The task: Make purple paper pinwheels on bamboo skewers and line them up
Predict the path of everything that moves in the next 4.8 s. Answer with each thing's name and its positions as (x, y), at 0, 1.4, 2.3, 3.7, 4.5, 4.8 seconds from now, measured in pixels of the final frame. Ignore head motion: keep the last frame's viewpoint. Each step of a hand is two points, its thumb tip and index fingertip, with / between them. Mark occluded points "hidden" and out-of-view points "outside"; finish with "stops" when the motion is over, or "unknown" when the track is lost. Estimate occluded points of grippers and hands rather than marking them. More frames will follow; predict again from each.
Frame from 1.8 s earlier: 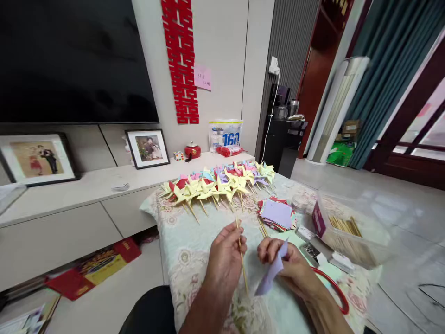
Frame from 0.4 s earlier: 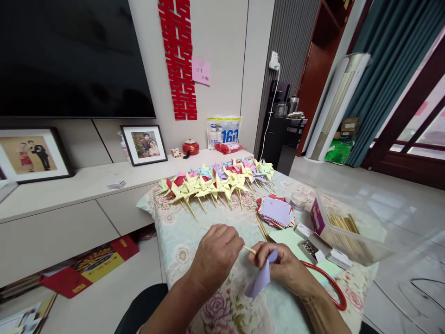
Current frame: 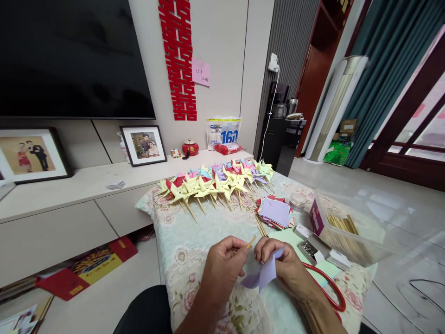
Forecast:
bamboo skewer: (250, 244) (266, 251) (265, 251) (264, 250) (261, 251) (260, 251)
left hand: (250, 248)/(250, 253) (275, 255)/(268, 261) (269, 260)/(263, 263) (273, 256)/(263, 262) (270, 263)/(262, 264) (269, 263)/(262, 263)

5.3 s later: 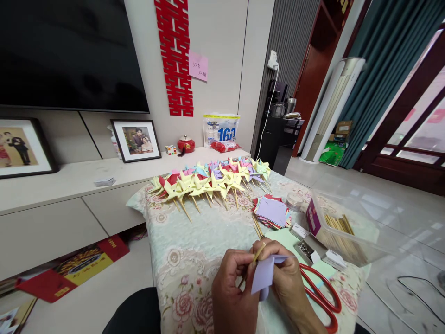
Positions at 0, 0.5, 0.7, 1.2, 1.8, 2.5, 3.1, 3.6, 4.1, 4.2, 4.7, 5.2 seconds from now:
purple paper pinwheel: (264, 274) (264, 274) (265, 273) (267, 270) (271, 267) (262, 255) (244, 252) (242, 255) (240, 283) (243, 294) (248, 307) (249, 312)
bamboo skewer: (257, 254) (259, 254) (260, 253) (261, 253) (264, 255) (250, 264) hidden hidden (245, 269) (251, 278) (256, 289) (259, 292)
red-handled scissors: (314, 285) (314, 285) (314, 285) (314, 285) (314, 285) (314, 285) (314, 285) (298, 277) (320, 300) (329, 298) (316, 314) (314, 321)
left hand: (258, 264)/(259, 265) (251, 264)/(258, 264) (251, 264)/(259, 263) (252, 265)/(260, 264) (253, 266)/(264, 269) (265, 271)/(263, 266) (244, 255)/(242, 260) (245, 258)/(240, 252) (248, 284)/(239, 280) (249, 293)/(244, 291) (252, 302)/(251, 303) (256, 305)/(253, 309)
right hand: (258, 261)/(261, 264) (259, 262)/(260, 263) (259, 262)/(261, 262) (258, 263)/(262, 261) (261, 262)/(263, 257) (258, 254)/(259, 251) (277, 267)/(262, 252) (322, 313)/(307, 287) (318, 329)/outside (320, 331)/outside outside outside

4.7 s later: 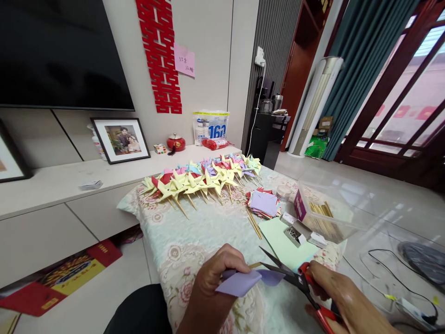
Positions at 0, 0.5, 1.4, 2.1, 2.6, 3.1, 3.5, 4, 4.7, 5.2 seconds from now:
purple paper pinwheel: (248, 281) (249, 285) (247, 286) (246, 283) (247, 278) (241, 261) (239, 260) (238, 260) (230, 227) (228, 226)
bamboo skewer: (254, 266) (256, 269) (257, 275) (256, 275) (253, 268) hidden hidden hidden (230, 268) (239, 265)
red-handled scissors: (302, 282) (301, 287) (298, 295) (294, 294) (286, 295) (279, 296) (274, 290) (274, 288) (266, 272) (266, 272)
left hand: (251, 277)/(250, 277) (254, 279)/(253, 282) (246, 284)/(252, 278) (246, 281)/(252, 276) (247, 275)/(246, 275) (241, 258)/(240, 262) (240, 262)/(239, 262) (239, 260)/(236, 259) (233, 227)/(225, 226) (230, 226)/(224, 225)
right hand: (312, 307)/(313, 302) (315, 311)/(312, 304) (315, 311)/(311, 306) (304, 315)/(306, 310) unknown

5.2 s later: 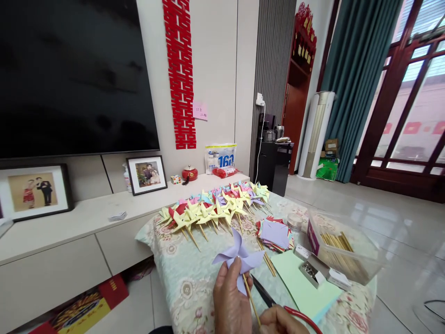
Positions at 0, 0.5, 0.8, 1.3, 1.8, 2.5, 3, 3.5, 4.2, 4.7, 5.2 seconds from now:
purple paper pinwheel: (238, 258) (246, 239) (247, 206) (201, 219) (192, 221) (192, 221) (192, 221) (190, 222) (195, 220) stops
bamboo skewer: (251, 301) (259, 273) (256, 237) (208, 239) (201, 236) (202, 236) (202, 235) (201, 234) (202, 235) (199, 238) (199, 238)
left hand: (241, 258)/(235, 257) (238, 255)/(235, 252) (234, 268)/(229, 258) (220, 275)/(217, 261) (217, 275)/(214, 262) (216, 276)/(212, 263) (215, 276)/(211, 263) (214, 278)/(211, 264) (214, 278)/(210, 265) (215, 274)/(212, 263) (232, 281)/(238, 275)

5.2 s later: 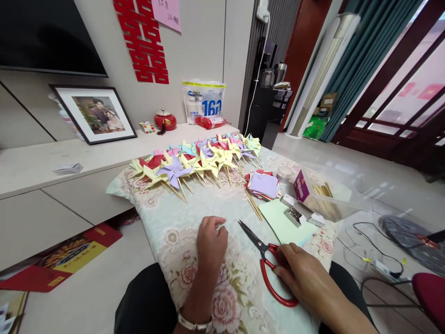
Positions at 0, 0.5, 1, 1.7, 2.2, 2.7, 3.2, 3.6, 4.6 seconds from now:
red-handled scissors: (266, 250) (287, 248) (293, 248) (300, 247) (276, 251) (259, 274) (259, 274) (259, 274) hidden
left hand: (220, 229)/(226, 224) (251, 248)/(250, 245) (253, 245)/(265, 249) (257, 246)/(264, 254) (233, 227)/(233, 229) (240, 238)/(233, 238) (254, 247)/(248, 247) (280, 245)/(272, 247) (249, 205)/(243, 204)
right hand: (280, 269)/(277, 265) (294, 260)/(291, 256) (298, 262)/(294, 257) (304, 261)/(300, 256) (286, 273)/(285, 269) (303, 271)/(303, 281) (311, 312)/(320, 331) (276, 240)/(284, 248) (273, 179)/(271, 184)

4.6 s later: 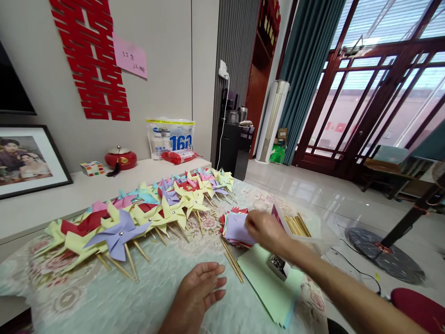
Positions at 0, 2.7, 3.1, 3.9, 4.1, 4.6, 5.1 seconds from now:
left hand: (224, 273)/(217, 269) (222, 278)/(219, 275) (222, 279)/(219, 276) outside outside outside outside

